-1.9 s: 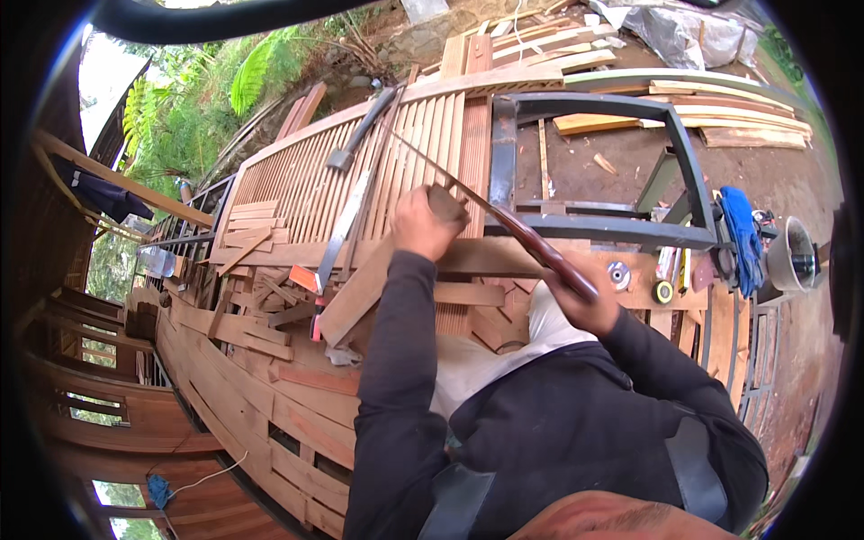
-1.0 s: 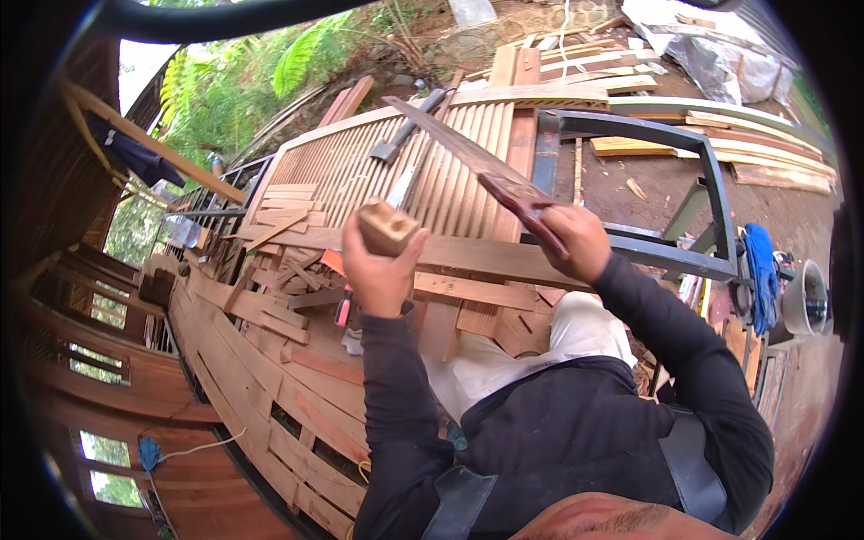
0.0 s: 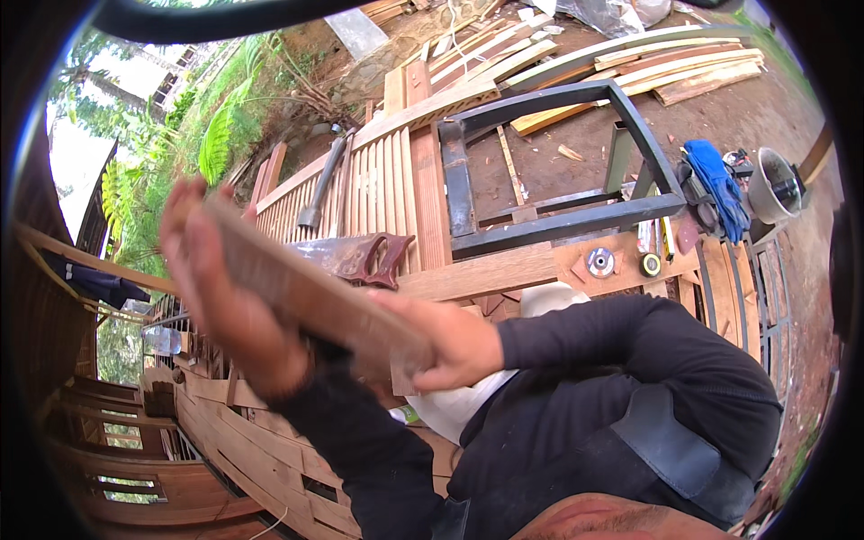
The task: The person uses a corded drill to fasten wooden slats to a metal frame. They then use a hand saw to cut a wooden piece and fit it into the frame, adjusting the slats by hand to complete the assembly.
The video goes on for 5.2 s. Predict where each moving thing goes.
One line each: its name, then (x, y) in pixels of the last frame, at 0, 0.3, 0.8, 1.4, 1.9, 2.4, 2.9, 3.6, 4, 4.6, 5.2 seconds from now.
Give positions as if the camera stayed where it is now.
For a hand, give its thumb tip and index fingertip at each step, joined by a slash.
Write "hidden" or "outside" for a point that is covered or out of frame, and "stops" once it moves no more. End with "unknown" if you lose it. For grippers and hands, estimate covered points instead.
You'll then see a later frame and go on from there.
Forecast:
short wooden plank with tenons: (313, 294) (505, 182) (513, 179) (513, 181) (508, 179) stops
left hand: (180, 220)/(184, 182) (399, 149)/(412, 149) (493, 158)/(500, 155) (496, 163)/(498, 157) (491, 161)/(494, 157) (495, 167)/(496, 163) (491, 159)/(500, 160) (498, 156)/(506, 163) (498, 153)/(510, 161) (495, 151)/(506, 157) (502, 153)/(506, 159)
right hand: (415, 375)/(375, 294) (517, 204)/(500, 175) (522, 183)/(507, 174) (520, 185)/(508, 178) (516, 185)/(507, 177) (512, 188)/(503, 177) (511, 179)/(500, 171) (518, 172)/(510, 174) (551, 197)/(558, 204) (543, 196)/(552, 200) (540, 297)/(546, 217)

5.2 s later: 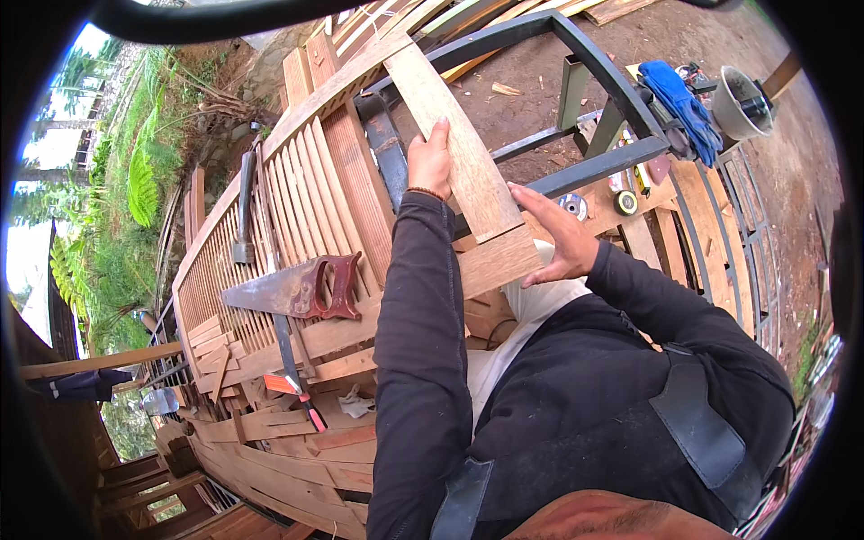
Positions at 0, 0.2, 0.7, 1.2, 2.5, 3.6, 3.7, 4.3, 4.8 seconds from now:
short wooden plank with tenons: (456, 140) (457, 142) (458, 139) (456, 139) (457, 157) (475, 140) (473, 140) (507, 137) (504, 141)
right hand: (527, 286)/(516, 192) (525, 286)/(513, 196) (522, 288)/(515, 188) (523, 285)/(513, 189) (433, 84)/(423, 99) (451, 78)/(422, 110) (450, 80)/(422, 111) (467, 63)/(436, 75) (459, 68)/(426, 85)

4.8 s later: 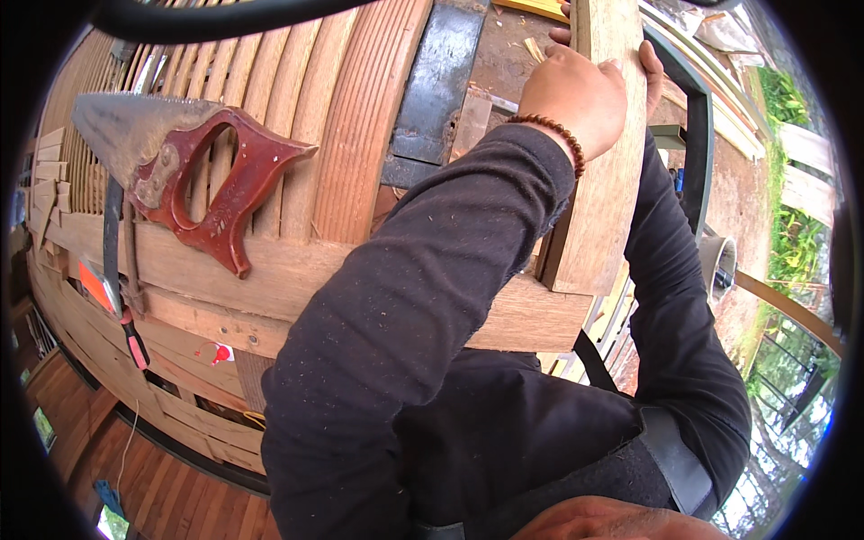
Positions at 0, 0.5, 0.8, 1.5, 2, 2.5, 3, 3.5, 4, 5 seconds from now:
short wooden plank with tenons: (605, 148) (561, 105) (543, 92) (528, 85) (530, 86) (542, 94) (536, 86) (546, 105) (555, 100) (583, 102)
left hand: (599, 63)/(568, 82) (558, 50)/(550, 62) (547, 38)/(547, 60) (528, 29)/(530, 51) (532, 27)/(538, 50) (546, 40)/(547, 59) (538, 44)/(543, 62) (549, 57)/(552, 69) (574, 39)/(562, 53) (613, 64)/(591, 68)
right hand: (651, 47)/(596, 9) (618, 34)/(539, 15) (597, 22)/(532, 9) (586, 11)/(523, 5) (591, 9)/(522, 5) (584, 21)/(532, 11) (598, 22)/(532, 5) (597, 31)/(531, 12) (595, 27)/(552, 6) (620, 37)/(567, 11)

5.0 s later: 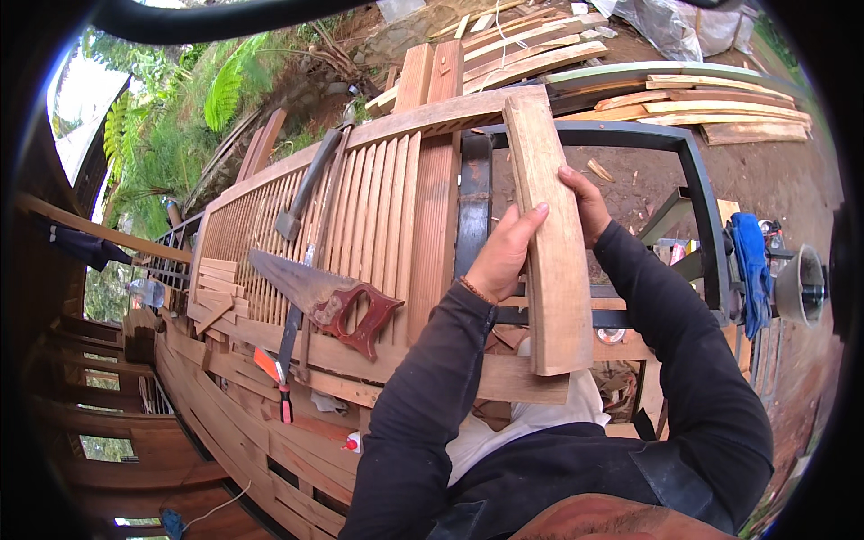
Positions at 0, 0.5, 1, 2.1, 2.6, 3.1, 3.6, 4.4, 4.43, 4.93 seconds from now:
short wooden plank with tenons: (553, 232) (572, 226) (601, 203) (600, 199) (592, 186) (611, 152) (528, 235) (569, 238) (569, 237) (578, 228)
left hand: (540, 205)/(550, 206) (556, 215)/(564, 218) (545, 220)/(558, 221) (553, 240)/(550, 237) (571, 237)/(554, 219) (520, 210)/(508, 187) (516, 201)/(528, 191) (539, 215)/(538, 191) (540, 215)/(537, 190) (545, 213)/(537, 183)
right hand: (560, 169)/(532, 167) (571, 166)/(537, 172) (603, 144)/(570, 148) (606, 140)/(580, 135) (613, 137)/(592, 124) (589, 190)/(588, 150) (551, 216)/(538, 167) (570, 175)/(545, 180) (571, 174)/(546, 180) (575, 167)/(556, 168)

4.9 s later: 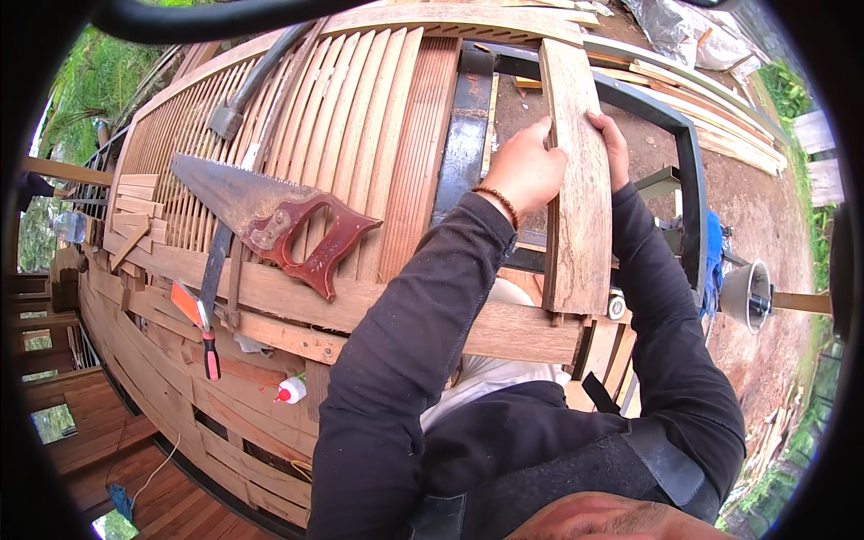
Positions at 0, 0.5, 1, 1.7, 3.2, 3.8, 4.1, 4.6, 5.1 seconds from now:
short wooden plank with tenons: (579, 175) (575, 195) (573, 179) (559, 202) (541, 210) (552, 179) (568, 177) (590, 172) (591, 166)
left hand: (555, 150)/(546, 118) (557, 147)/(562, 124) (548, 150)/(557, 124) (555, 144)/(539, 140) (547, 136)/(543, 125) (538, 142)/(531, 114) (548, 137)/(537, 116) (626, 179)/(613, 177) (625, 182)/(610, 174)
right hand: (590, 114)/(564, 109) (591, 109)/(562, 107) (587, 117)/(566, 99) (585, 112)/(564, 98) (566, 107)/(534, 94) (572, 109)/(537, 104) (587, 111)/(549, 109) (607, 106)/(556, 100) (609, 104)/(566, 93)

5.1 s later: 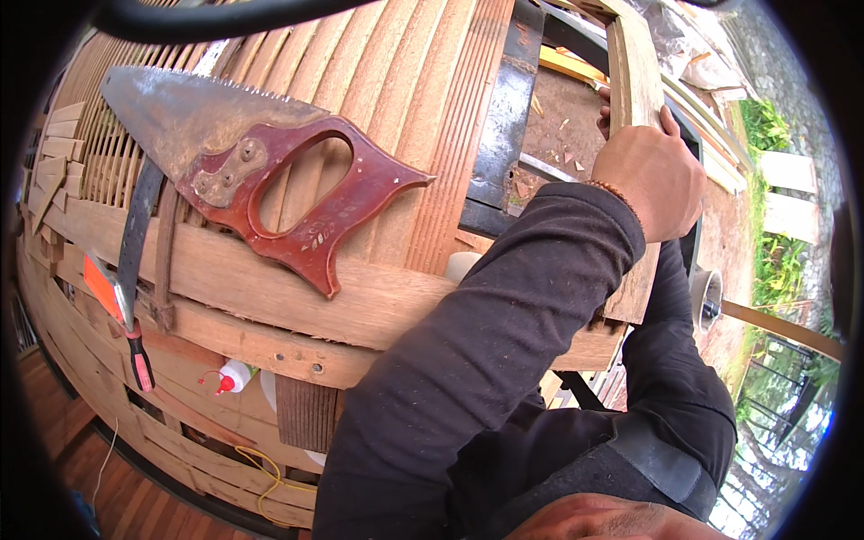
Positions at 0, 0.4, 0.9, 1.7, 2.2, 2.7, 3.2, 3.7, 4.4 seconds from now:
left hand: (678, 192)/(661, 178) (687, 201)/(669, 186) (669, 184)/(653, 172) (670, 142)/(642, 117) (634, 143)/(600, 119) (635, 147)/(601, 121) (639, 150)/(601, 127) (641, 151)/(602, 115) (639, 154)/(602, 123)
right hand: (671, 109)/(622, 78) (673, 115)/(621, 89) (661, 111)/(610, 90) (659, 123)/(612, 100) (649, 109)/(605, 91) stops

